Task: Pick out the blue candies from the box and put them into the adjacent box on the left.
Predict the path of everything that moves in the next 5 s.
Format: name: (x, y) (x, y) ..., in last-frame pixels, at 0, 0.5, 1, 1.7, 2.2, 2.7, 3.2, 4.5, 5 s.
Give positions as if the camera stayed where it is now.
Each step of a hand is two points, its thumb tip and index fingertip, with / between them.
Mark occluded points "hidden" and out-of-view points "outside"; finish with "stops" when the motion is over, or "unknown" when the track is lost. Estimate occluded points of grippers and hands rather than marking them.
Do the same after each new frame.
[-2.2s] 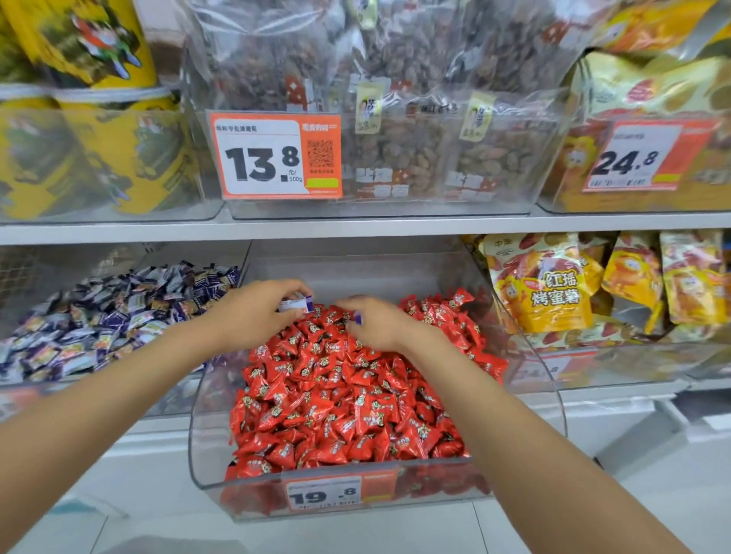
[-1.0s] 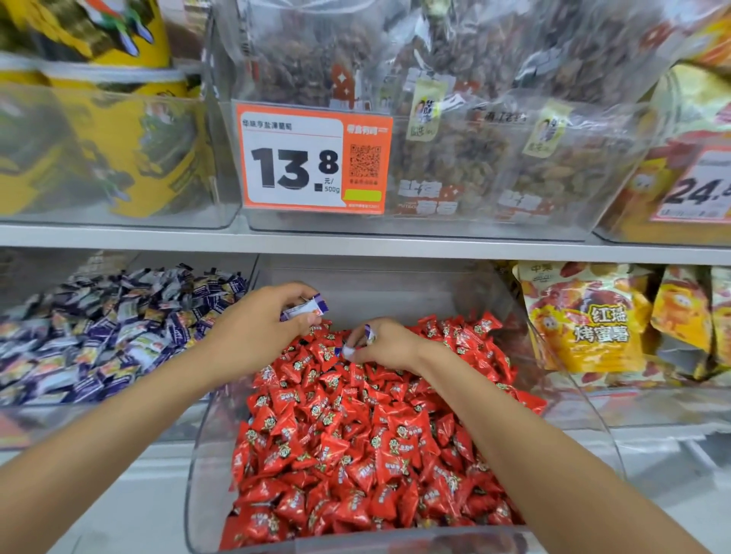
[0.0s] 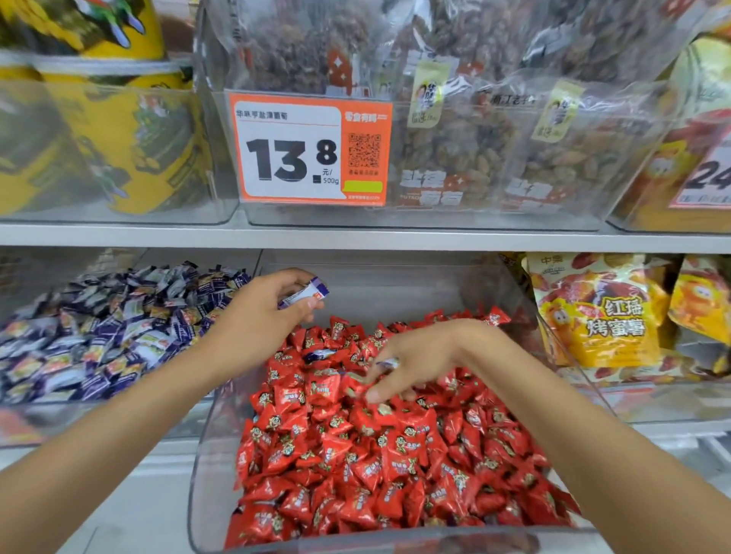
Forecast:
blue wrapped candy: (305, 294) (309, 304) (325, 312) (293, 290) (298, 285) (248, 308) (298, 293) hidden hidden
blue wrapped candy: (387, 366) (376, 351) (421, 321) (389, 342) (431, 322) (425, 329) (405, 306) hidden hidden
blue wrapped candy: (320, 355) (320, 355) (324, 335) (307, 303) (312, 304) (253, 334) (308, 310) hidden hidden
blue wrapped candy: hidden hidden hidden hidden (381, 335) (373, 345) (393, 312) hidden hidden
left hand: (317, 300)/(326, 295) (314, 315)/(316, 307) (337, 327)/(339, 311) (303, 294)/(322, 284) (309, 295)/(328, 265) (262, 321)/(278, 291) (313, 301)/(322, 265) (76, 336)/(89, 303) (259, 410)/(270, 391)
right hand: (363, 398)/(359, 392) (358, 379)/(365, 377) (399, 328)/(396, 338) (374, 353)/(375, 350) (397, 337)/(393, 341) (388, 355)/(409, 367) (386, 328)/(396, 328) (169, 334)/(159, 299) (525, 450)/(504, 434)

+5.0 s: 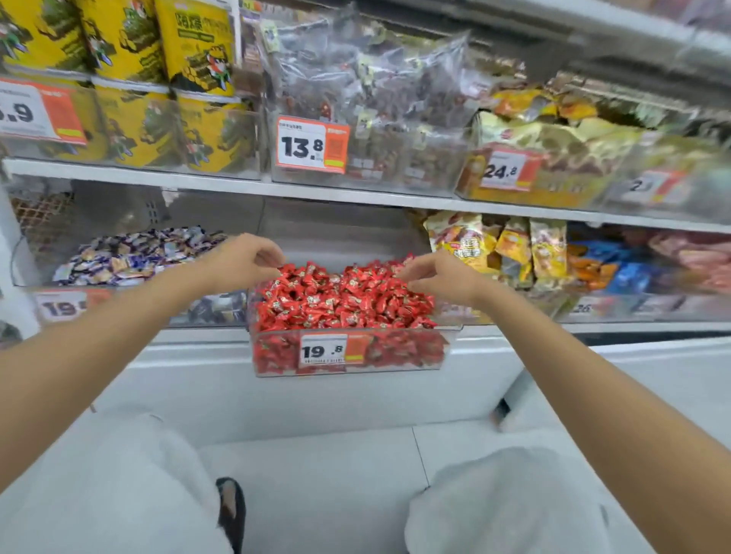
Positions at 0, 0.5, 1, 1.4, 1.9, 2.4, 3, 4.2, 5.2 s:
blue wrapped candy: hidden hidden hidden (369, 333) (381, 288) (348, 249) hidden hidden hidden
blue wrapped candy: hidden hidden hidden hidden hidden hidden hidden (302, 275) (294, 302)
left hand: (278, 276)/(282, 268) (323, 328)/(337, 293) (317, 279)/(326, 257) (322, 307)/(334, 292) (341, 294)/(352, 282) (337, 253)/(338, 249) (206, 236)/(204, 228) (266, 259)/(261, 234) (263, 254)/(261, 235)
right hand: (407, 289)/(399, 283) (365, 325)/(362, 289) (374, 268)/(369, 252) (360, 346)/(349, 340) (377, 292)/(379, 287) (354, 261)/(353, 245) (326, 273)/(318, 266) (296, 275)/(295, 271) (279, 320)/(292, 315)

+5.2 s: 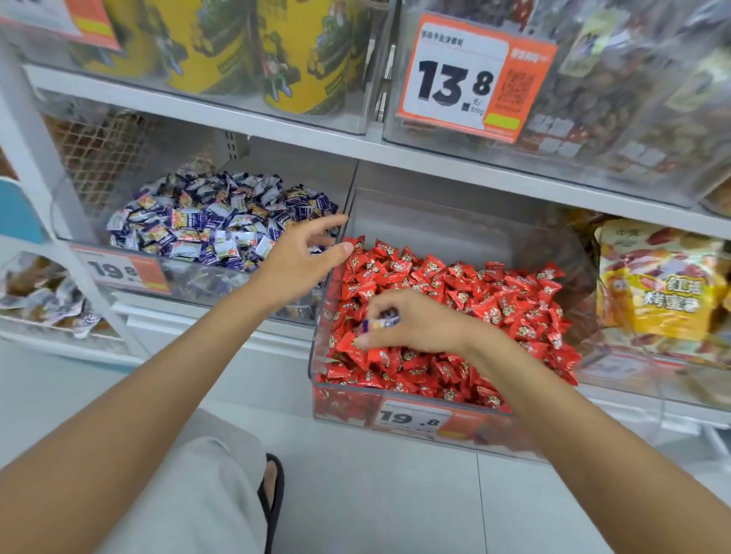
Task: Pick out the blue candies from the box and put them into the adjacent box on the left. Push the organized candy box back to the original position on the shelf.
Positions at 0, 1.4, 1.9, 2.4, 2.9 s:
clear box of red candies: (451, 331) (451, 331) (451, 331) (451, 320) (440, 270)
left hand: (350, 245)/(350, 213) (366, 280)/(359, 233) (399, 299)/(394, 269) (372, 372)/(351, 357) (376, 305)/(357, 294)
right hand: (356, 345)/(374, 341) (374, 331)/(368, 301) (530, 368)/(517, 340) (522, 419)/(528, 416) (496, 340)/(517, 337)

